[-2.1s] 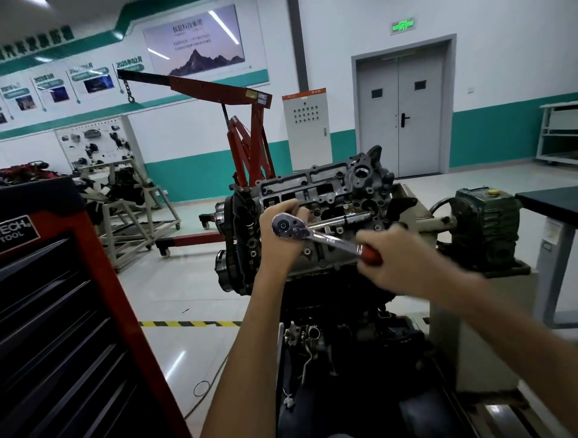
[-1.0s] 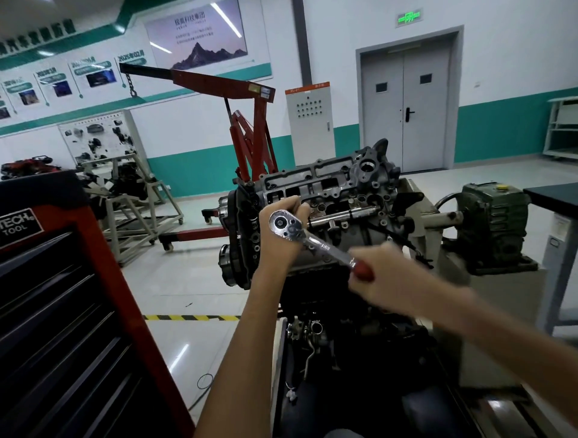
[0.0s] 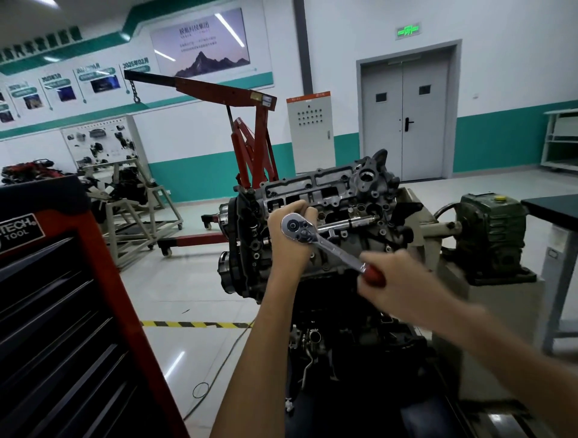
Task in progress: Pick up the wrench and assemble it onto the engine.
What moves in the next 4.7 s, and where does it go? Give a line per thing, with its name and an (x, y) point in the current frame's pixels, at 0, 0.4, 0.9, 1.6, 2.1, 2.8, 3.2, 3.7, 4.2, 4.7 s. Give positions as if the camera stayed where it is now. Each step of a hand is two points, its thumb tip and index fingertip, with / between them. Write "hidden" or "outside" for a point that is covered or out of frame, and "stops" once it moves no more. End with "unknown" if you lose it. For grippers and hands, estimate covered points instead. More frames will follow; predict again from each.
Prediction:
chrome ratchet wrench with red handle: (347, 258) (348, 256) (315, 283) (315, 284) (350, 257) (347, 250) (343, 259) (313, 283) (338, 263) (351, 224)
right hand: (355, 282)/(366, 284) (358, 281)/(371, 283) (304, 329)/(314, 332) (304, 325)/(315, 330) (362, 279)/(367, 278) (365, 268)/(367, 266) (347, 280)/(358, 285) (300, 322)/(309, 323) (345, 284)/(352, 286) (375, 225)/(378, 222)

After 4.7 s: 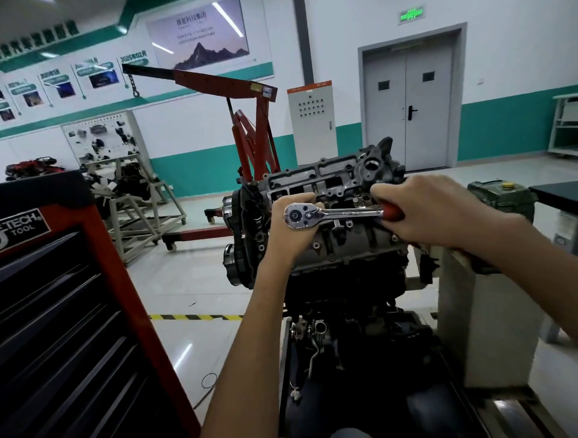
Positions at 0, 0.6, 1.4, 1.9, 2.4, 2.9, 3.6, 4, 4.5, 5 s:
chrome ratchet wrench with red handle: (358, 213) (356, 225) (366, 215) (343, 251) (309, 275) (352, 241) (351, 242) (345, 253) (332, 272) (350, 248)
left hand: (321, 202)/(310, 215) (321, 202)/(314, 220) (327, 202)/(314, 220) (307, 201)/(301, 222) (309, 199)/(304, 219) (313, 200)/(304, 220) (312, 201)/(306, 221) (312, 201)/(308, 222) (329, 196)/(321, 220) (313, 202)/(305, 227)
right hand: (382, 213)/(385, 210) (378, 235)/(382, 232) (392, 216)/(395, 210) (355, 270)/(360, 268) (302, 318)/(310, 318) (370, 257)/(373, 253) (368, 258)/(372, 252) (358, 278)/(366, 276) (323, 310)/(336, 315) (366, 267)/(371, 263)

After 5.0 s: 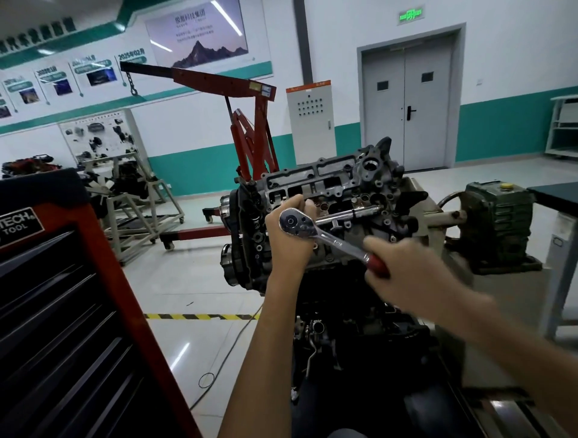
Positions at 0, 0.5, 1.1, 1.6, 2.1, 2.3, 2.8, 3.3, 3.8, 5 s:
chrome ratchet wrench with red handle: (349, 249) (367, 214) (352, 234) (318, 275) (340, 265) (332, 271) (332, 267) (360, 225) (352, 247) (328, 276)
left hand: (311, 202)/(303, 227) (324, 203)/(317, 223) (310, 197)/(305, 220) (305, 201)/(299, 223) (315, 199)/(310, 218) (316, 199)/(308, 221) (311, 198)/(307, 220) (319, 203)/(312, 223) (313, 200)/(309, 222) (326, 200)/(315, 223)
right hand: (364, 269)/(369, 264) (389, 214)/(392, 208) (371, 249)/(374, 249) (321, 305)/(332, 303) (346, 293)/(356, 290) (333, 303)/(343, 307) (336, 297)/(346, 293) (388, 229)/(387, 226) (370, 274)/(371, 270) (316, 316)/(329, 316)

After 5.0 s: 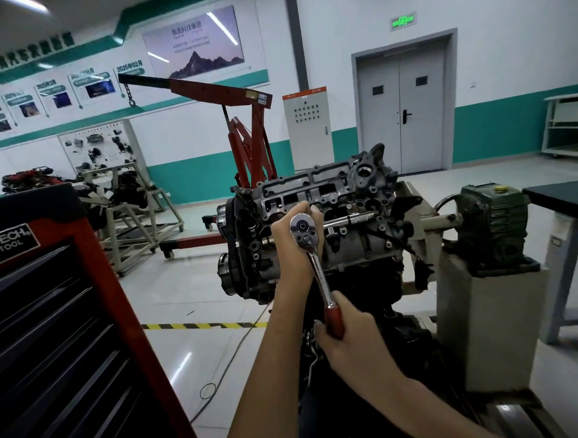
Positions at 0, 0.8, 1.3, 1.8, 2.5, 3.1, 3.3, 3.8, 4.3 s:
chrome ratchet wrench with red handle: (322, 284) (308, 285) (339, 267) (353, 220) (352, 219) (349, 238) (344, 238) (339, 239) (310, 285)
left hand: (319, 208)/(308, 232) (300, 210)/(298, 232) (308, 209)/(298, 235) (309, 209)/(305, 225) (312, 206)/(303, 233) (308, 207)/(302, 233) (304, 204)/(301, 229) (303, 207)/(296, 229) (304, 207)/(301, 233)
right hand: (312, 325)/(324, 325) (310, 320)/(319, 314) (353, 292)/(354, 283) (379, 225)/(378, 225) (378, 222)/(377, 215) (375, 253)/(370, 251) (371, 249)/(369, 245) (367, 253)/(365, 249) (312, 322)/(323, 318)

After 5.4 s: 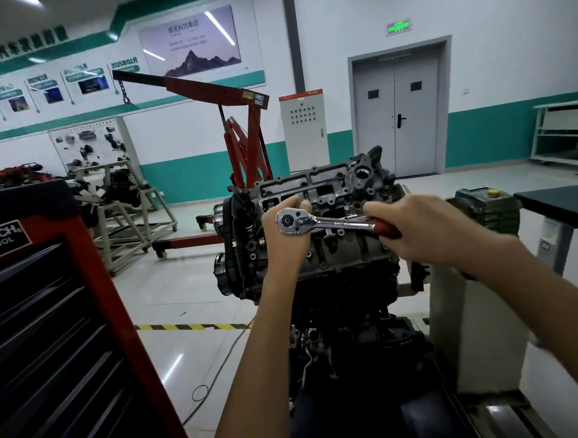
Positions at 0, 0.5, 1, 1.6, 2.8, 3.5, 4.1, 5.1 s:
chrome ratchet wrench with red handle: (350, 225) (332, 264) (316, 285) (318, 276) (350, 221) (354, 219) (345, 246) (344, 262)
left hand: (307, 201)/(306, 225) (303, 207)/(298, 231) (308, 203)/(306, 228) (300, 203)/(302, 221) (308, 208)/(300, 228) (313, 213)/(303, 229) (307, 212)/(300, 233) (311, 208)/(303, 232)
right hand: (377, 231)/(372, 225) (350, 290)/(349, 282) (300, 333)/(311, 329) (320, 306)/(337, 306) (372, 219)/(376, 211) (377, 214)/(377, 203) (362, 254)/(362, 247) (356, 283)/(362, 280)

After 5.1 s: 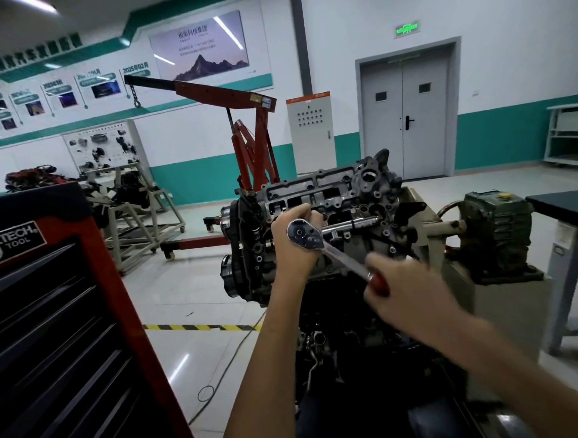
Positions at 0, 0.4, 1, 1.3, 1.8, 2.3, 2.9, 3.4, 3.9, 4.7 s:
chrome ratchet wrench with red handle: (350, 265) (354, 238) (339, 266) (351, 241) (361, 222) (333, 277) (315, 287) (336, 268) (366, 218) (362, 240)
left hand: (317, 211)/(309, 235) (313, 213)/(305, 231) (312, 213)/(304, 230) (309, 214)/(302, 235) (317, 218)/(313, 231) (317, 212)/(310, 233) (317, 216)/(306, 234) (310, 215)/(300, 232) (324, 221)/(317, 233) (321, 215)/(311, 230)
right hand: (362, 287)/(368, 283) (372, 246)/(378, 240) (348, 292)/(357, 284) (371, 249)/(380, 240) (382, 223)/(387, 212) (337, 312)/(350, 311) (307, 335)/(323, 332) (345, 293)/(358, 288) (389, 210)/(390, 199) (379, 247)/(383, 241)

